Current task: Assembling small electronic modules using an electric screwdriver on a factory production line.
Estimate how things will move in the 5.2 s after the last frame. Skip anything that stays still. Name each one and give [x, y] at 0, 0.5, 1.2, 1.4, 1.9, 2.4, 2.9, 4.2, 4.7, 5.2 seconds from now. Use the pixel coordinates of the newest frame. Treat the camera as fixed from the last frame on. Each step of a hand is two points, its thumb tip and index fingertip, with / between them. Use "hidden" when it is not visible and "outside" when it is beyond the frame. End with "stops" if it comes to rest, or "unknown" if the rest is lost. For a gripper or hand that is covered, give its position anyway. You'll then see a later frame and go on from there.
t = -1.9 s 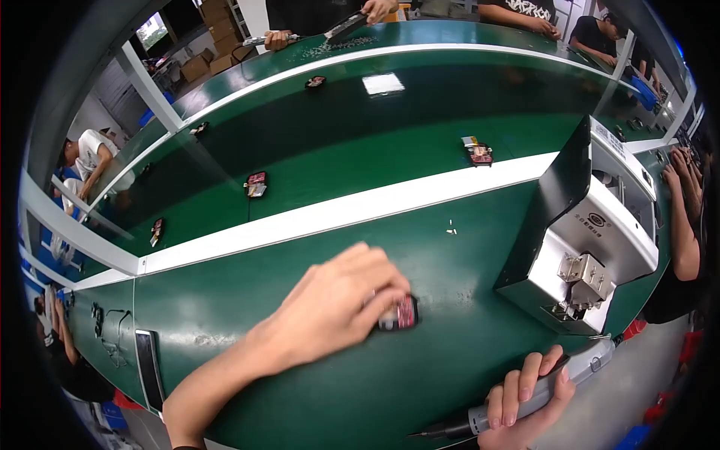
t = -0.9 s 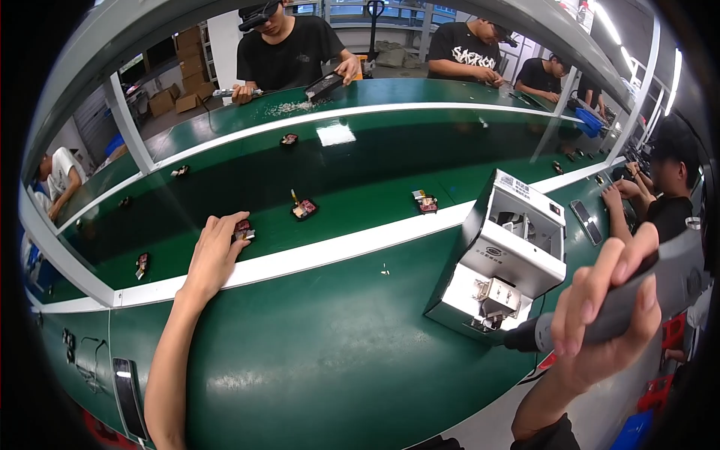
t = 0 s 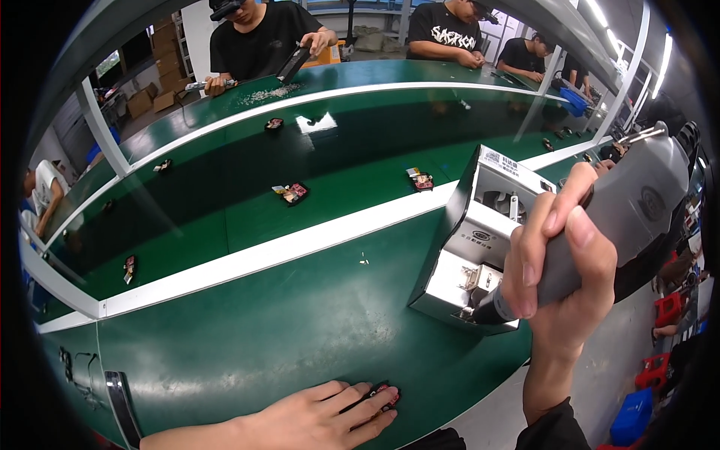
gray electric screwdriver: [585, 242] [566, 369] [559, 379] [556, 377] [524, 383] [513, 389] [516, 390] hidden hidden hidden
small black and red electronic module: [385, 395] [382, 395] [388, 399] [388, 396] [385, 394] [380, 396] [380, 397] [355, 404] [219, 227] [219, 227]
left hand: [364, 426]/[387, 410] [373, 424]/[387, 404] [378, 425]/[386, 408] [380, 424]/[385, 405] [381, 430]/[386, 405] [380, 425]/[383, 409] [381, 424]/[384, 410] [366, 420]/[370, 403] [209, 232]/[194, 205] [201, 238]/[204, 222]
right hand: [572, 202]/[557, 220] [591, 379]/[577, 346] [603, 371]/[593, 351] [596, 373]/[590, 352] [547, 427]/[521, 375] [518, 437]/[491, 379] [523, 437]/[494, 381] unknown

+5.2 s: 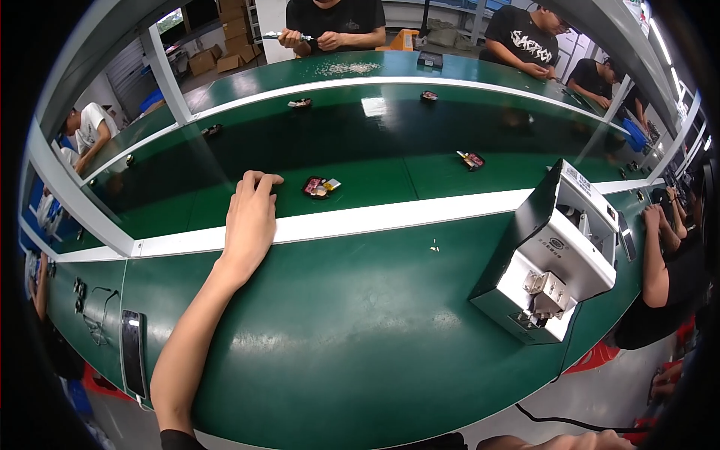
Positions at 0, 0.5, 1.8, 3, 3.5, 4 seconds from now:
gray electric screwdriver: hidden hidden [574, 379] [628, 278] [626, 257] [573, 356]
small black and red electronic module: hidden hidden [410, 335] [403, 377] [399, 380] [395, 379]
left hand: [270, 198]/[276, 183] [276, 199]/[280, 191] [396, 367]/[414, 356] [385, 403]/[395, 386] [388, 400]/[397, 388] [388, 409]/[394, 391]
right hand: outside outside [591, 377]/[580, 363] [658, 235]/[642, 236] [644, 200]/[634, 204] [591, 357]/[591, 324]

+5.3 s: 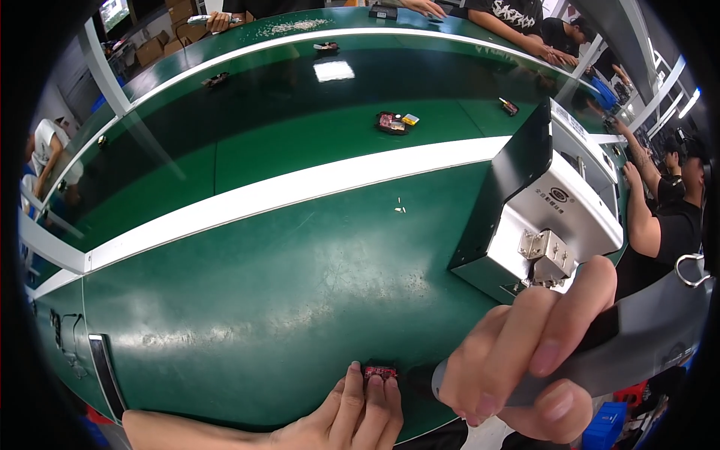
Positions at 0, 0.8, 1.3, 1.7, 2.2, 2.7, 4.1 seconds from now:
gray electric screwdriver: [574, 360] [574, 361] [558, 375] [551, 389] [507, 378] [502, 383] [488, 395]
small black and red electronic module: [380, 375] [383, 373] [380, 370] [378, 370] [241, 147] stops
left hand: [378, 412]/[386, 384] [380, 409]/[387, 382] [381, 409]/[388, 380] [380, 409]/[387, 381] [219, 301]/[227, 289] unknown
right hand: [569, 386]/[566, 326] [496, 413]/[536, 343] [463, 435]/[500, 361] [514, 431]/[524, 361] [525, 354]/[501, 357] [516, 364]/[492, 364] [530, 356]/[505, 359]

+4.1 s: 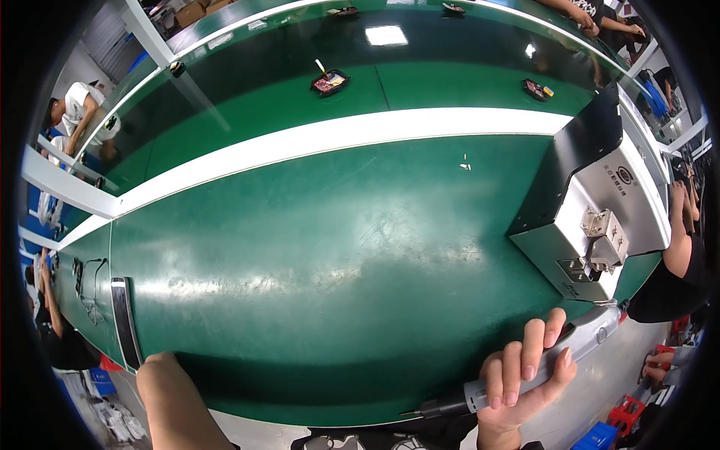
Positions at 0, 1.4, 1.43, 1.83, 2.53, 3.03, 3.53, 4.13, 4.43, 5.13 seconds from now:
gray electric screwdriver: [529, 373] [546, 365] [551, 365] [539, 360] [546, 359] [591, 372] [595, 376] [612, 385] [660, 358] hidden
small black and red electronic module: hidden hidden hidden hidden [93, 171] [93, 171] [100, 183] [132, 137] [276, 197] [438, 347]
right hand: [574, 338]/[550, 338] [575, 351]/[551, 342] [569, 351]/[547, 343] [560, 350]/[541, 340] [562, 348]/[541, 335] [632, 387]/[628, 354] [615, 412]/[621, 372] [625, 400]/[628, 363] unknown

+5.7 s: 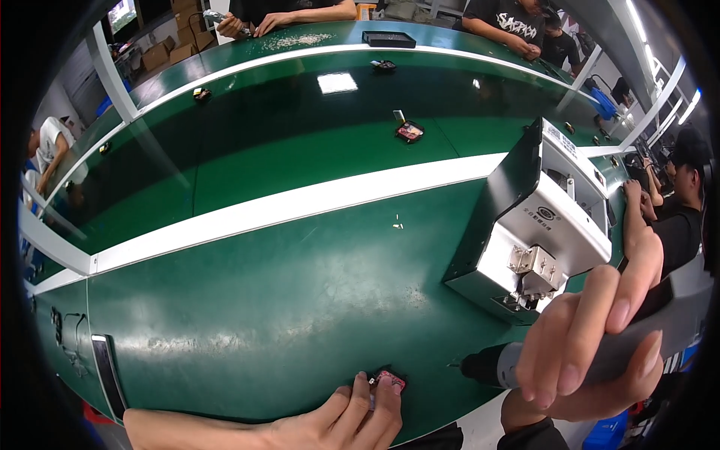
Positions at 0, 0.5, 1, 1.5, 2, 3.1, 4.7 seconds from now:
gray electric screwdriver: [602, 346] [553, 382] [554, 375] [547, 375] [546, 383] [665, 269] [382, 364]
small black and red electronic module: [389, 382] [383, 383] [384, 383] [388, 380] [387, 380] [384, 387] [218, 132]
left hand: [378, 403]/[386, 387] [378, 409]/[384, 390] [381, 409]/[386, 390] [381, 412]/[389, 389] [381, 411]/[389, 390] [370, 406]/[390, 385] [230, 198]/[235, 181]
right hand: [657, 327]/[625, 295] [577, 427]/[558, 355] [561, 408]/[545, 347] [551, 405]/[537, 350] [530, 423]/[524, 361] [699, 228]/[679, 223] [370, 408]/[373, 393]

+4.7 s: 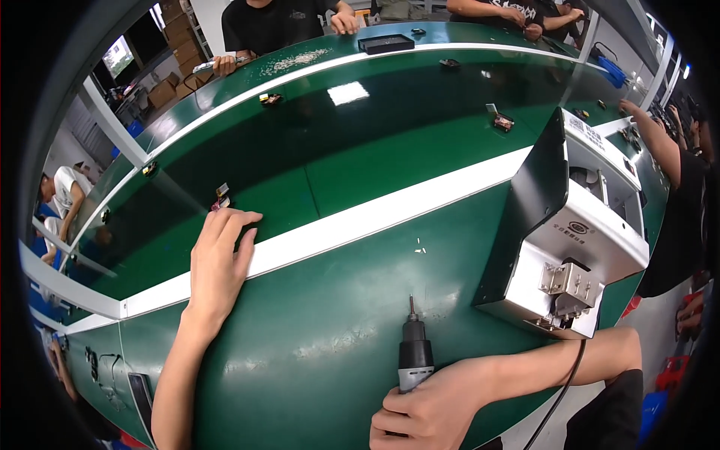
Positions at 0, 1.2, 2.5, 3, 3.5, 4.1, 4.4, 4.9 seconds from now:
left hand: [251, 235]/[253, 218] [315, 229]/[318, 217] [319, 231]/[332, 213] [318, 228]/[333, 211] [320, 229]/[336, 212] [317, 230]/[332, 213] stops
right hand: [407, 431]/[409, 418] [386, 445]/[373, 440] [400, 439]/[384, 434] [401, 439]/[385, 435] [394, 442]/[386, 436] stops

